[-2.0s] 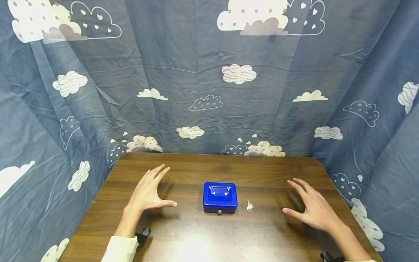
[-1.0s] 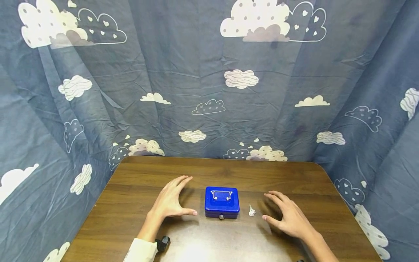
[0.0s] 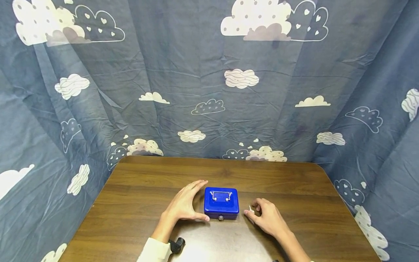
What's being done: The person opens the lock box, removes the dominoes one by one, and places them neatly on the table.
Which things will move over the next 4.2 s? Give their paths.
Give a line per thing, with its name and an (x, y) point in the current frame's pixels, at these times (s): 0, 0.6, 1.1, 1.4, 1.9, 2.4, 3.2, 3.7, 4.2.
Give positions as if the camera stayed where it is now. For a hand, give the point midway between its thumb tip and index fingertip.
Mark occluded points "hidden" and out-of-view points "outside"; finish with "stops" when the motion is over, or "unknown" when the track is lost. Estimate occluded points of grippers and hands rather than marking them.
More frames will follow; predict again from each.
small silver keys on a ring: (251, 211) (252, 211) (252, 211) (251, 211) (250, 211) (250, 211) (248, 209) (243, 210) (236, 211)
right hand: (254, 210) (255, 211) (257, 212) (259, 211) (258, 212) (255, 210) (252, 207) (247, 210) (242, 211)

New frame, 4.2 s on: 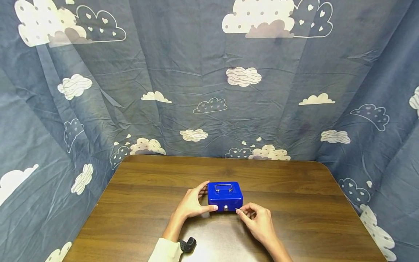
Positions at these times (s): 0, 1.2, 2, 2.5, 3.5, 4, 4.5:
small silver keys on a ring: (238, 210) (228, 208) stops
right hand: (244, 211) (235, 211) (232, 209) (233, 207) (233, 207) (234, 212) (234, 213)

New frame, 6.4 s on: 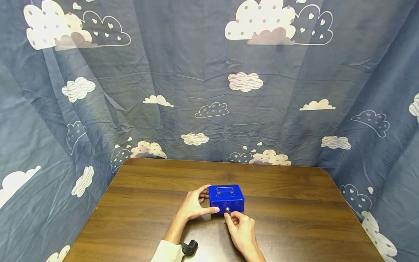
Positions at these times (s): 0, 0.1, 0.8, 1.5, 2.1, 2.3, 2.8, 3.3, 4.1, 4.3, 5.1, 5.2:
small silver keys on a ring: (228, 213) (229, 213) (229, 214) (228, 213) (228, 212) (227, 212) (228, 213) (227, 226) stops
right hand: (232, 216) (232, 216) (231, 217) (230, 214) (229, 213) (229, 213) (231, 213) (246, 206) stops

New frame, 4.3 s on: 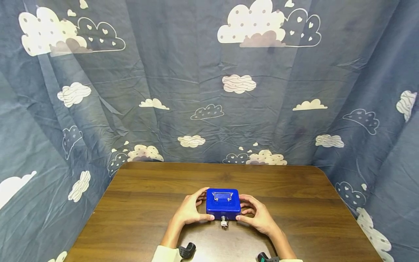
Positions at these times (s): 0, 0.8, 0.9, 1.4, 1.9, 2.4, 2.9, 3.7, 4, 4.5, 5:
left hand: (218, 200) (216, 202) (215, 203) (213, 201) (212, 202) (213, 202) (213, 202) (213, 198) (213, 197) (212, 194) (212, 192)
right hand: (243, 206) (243, 206) (243, 206) (244, 204) (244, 205) (244, 205) (244, 204) (245, 201) (245, 199) (245, 197) (245, 194)

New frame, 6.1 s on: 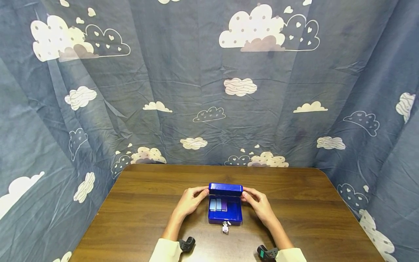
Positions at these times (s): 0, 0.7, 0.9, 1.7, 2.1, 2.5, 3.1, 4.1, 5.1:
left hand: (216, 189) (215, 187) (216, 187) (215, 186) (216, 193) (220, 204) (219, 209) stops
right hand: (248, 191) (248, 188) (247, 187) (247, 186) (250, 188) (244, 194) (236, 200) (229, 208) (228, 206)

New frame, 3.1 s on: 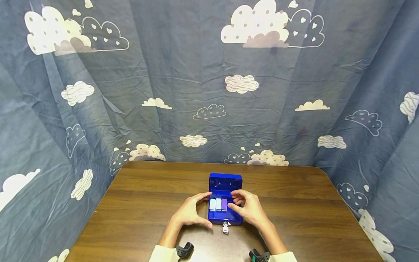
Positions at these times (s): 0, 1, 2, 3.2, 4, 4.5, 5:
purple domino: (225, 205) (224, 205) (224, 206) (229, 203) (235, 202) (240, 201) (244, 202)
right hand: (236, 199) (229, 206) (228, 205) (234, 202) (239, 202) (245, 201) (249, 201)

